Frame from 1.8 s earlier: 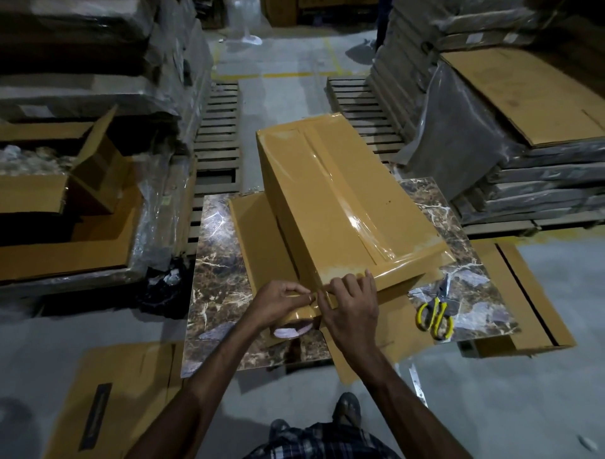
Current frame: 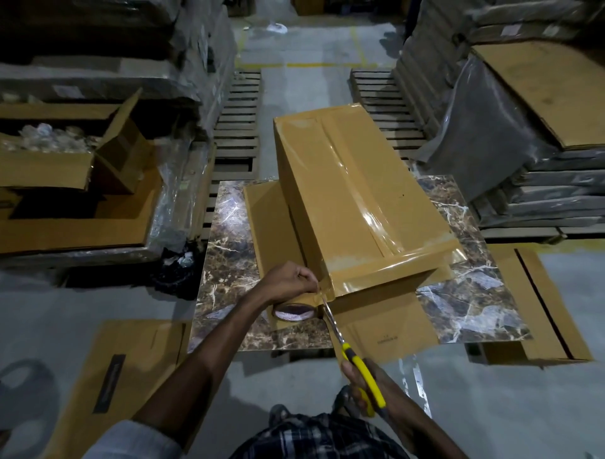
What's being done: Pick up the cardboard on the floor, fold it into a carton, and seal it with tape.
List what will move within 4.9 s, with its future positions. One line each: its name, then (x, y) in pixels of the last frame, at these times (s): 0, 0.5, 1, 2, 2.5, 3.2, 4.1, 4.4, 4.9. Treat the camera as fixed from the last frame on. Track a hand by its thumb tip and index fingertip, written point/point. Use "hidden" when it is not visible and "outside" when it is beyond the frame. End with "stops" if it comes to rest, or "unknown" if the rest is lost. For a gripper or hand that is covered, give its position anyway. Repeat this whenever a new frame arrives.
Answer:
roll of brown packing tape: (296, 308) (293, 308) (289, 311) (278, 327) (285, 339) (480, 307) (480, 262) (502, 255) (492, 258)
yellow-handled scissors: hidden (344, 341) (346, 336) (326, 352) (333, 354) (505, 341) (498, 294) (498, 295) (519, 306)
left hand: (317, 287)/(319, 291) (317, 286)/(318, 281) (315, 289)/(311, 290) (306, 304)/(290, 305) (310, 303)/(285, 325) (484, 312)/(479, 297) (485, 258)/(468, 247) (502, 261)/(483, 242) (386, 278)/(372, 258)

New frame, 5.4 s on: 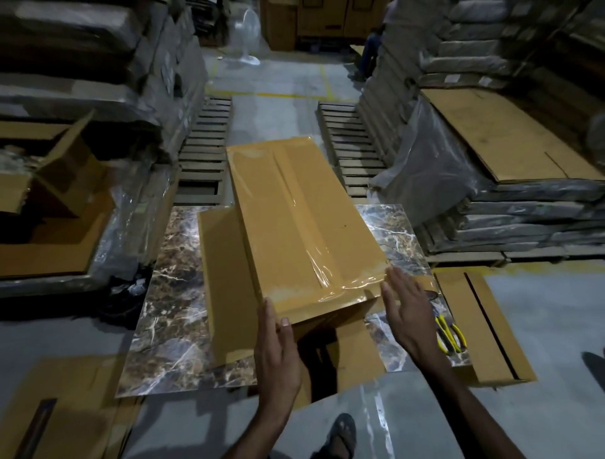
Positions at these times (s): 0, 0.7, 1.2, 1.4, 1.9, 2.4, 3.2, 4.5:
brown cardboard carton with taped seam: (302, 237) (306, 237) (305, 239) (304, 238) (303, 237) (303, 235) (303, 232) (288, 238)
left hand: (287, 316)/(268, 295) (268, 326)/(274, 311) (267, 327)/(270, 319) (274, 317)/(270, 308) (338, 292)/(332, 287) (302, 303)/(300, 297) (275, 311)/(274, 295) (274, 238)/(259, 246)
right hand: (387, 286)/(387, 271) (399, 281)/(388, 271) (396, 279)/(391, 276) (393, 284)/(391, 274) (352, 287)/(349, 280) (371, 283)/(370, 276) (390, 272)/(379, 267) (331, 222)/(337, 231)

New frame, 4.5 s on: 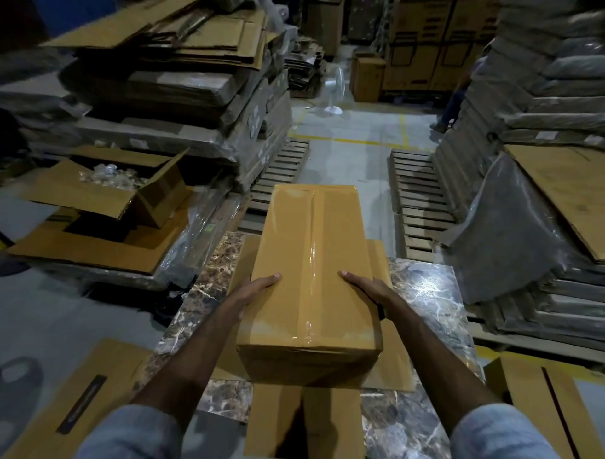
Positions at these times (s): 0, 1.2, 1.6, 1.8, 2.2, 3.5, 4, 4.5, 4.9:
brown cardboard carton with taped seam: (312, 279) (313, 163) (315, 257) (322, 257) (318, 259) (309, 261) (295, 272) (281, 284) (285, 282)
left hand: (283, 277)/(273, 282) (264, 257)/(244, 226) (261, 330)/(245, 306) (255, 343)/(242, 319) (218, 258)/(227, 269) (259, 318)/(224, 259) unknown
right hand: (341, 272)/(357, 282) (337, 274)/(369, 238) (331, 348)/(359, 318) (340, 361)/(362, 335) (397, 278)/(397, 269) (334, 330)/(375, 272) unknown

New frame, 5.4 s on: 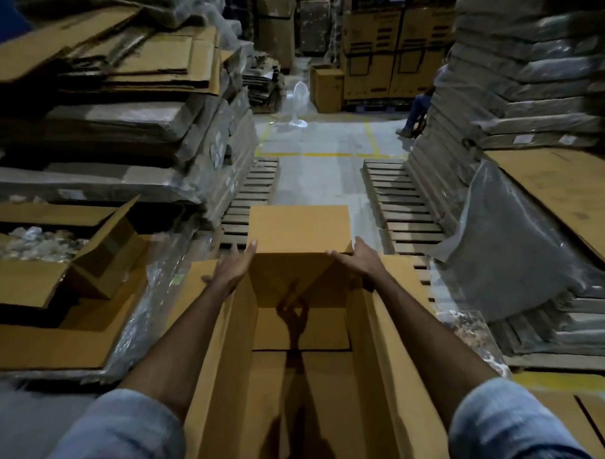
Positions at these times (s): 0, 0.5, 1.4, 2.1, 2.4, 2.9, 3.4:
brown cardboard carton with taped seam: (301, 350) (300, 364) (300, 426) (298, 444) (298, 438) (301, 442) outside
left hand: (256, 240)/(233, 239) (251, 249)/(261, 262) (152, 408)/(138, 375) (272, 443)/(273, 397) (283, 452)/(268, 398) outside/(229, 446) outside
right hand: (325, 250)/(354, 240) (355, 240)/(344, 254) (421, 376)/(461, 357) (301, 434)/(309, 389) (294, 439)/(317, 388) outside/(371, 415) outside

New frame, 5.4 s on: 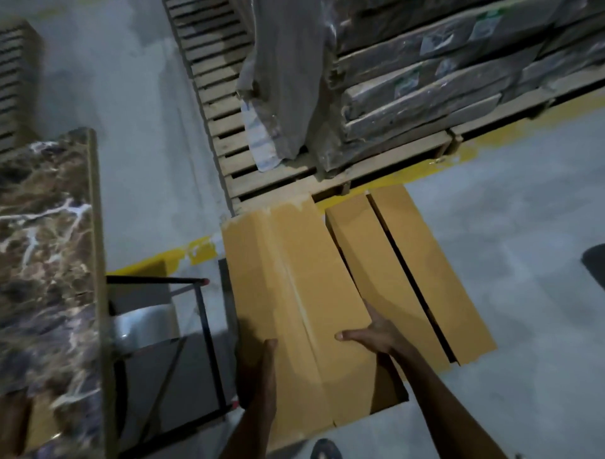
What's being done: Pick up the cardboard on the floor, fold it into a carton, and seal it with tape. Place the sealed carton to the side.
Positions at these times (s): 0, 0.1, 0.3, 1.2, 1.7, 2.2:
brown cardboard carton with taped seam: (298, 317) (300, 313) (309, 314) (273, 337) stops
right hand: (335, 339)/(354, 300) (334, 332)/(354, 295) (340, 334)/(366, 304) (295, 291)/(322, 239) unknown

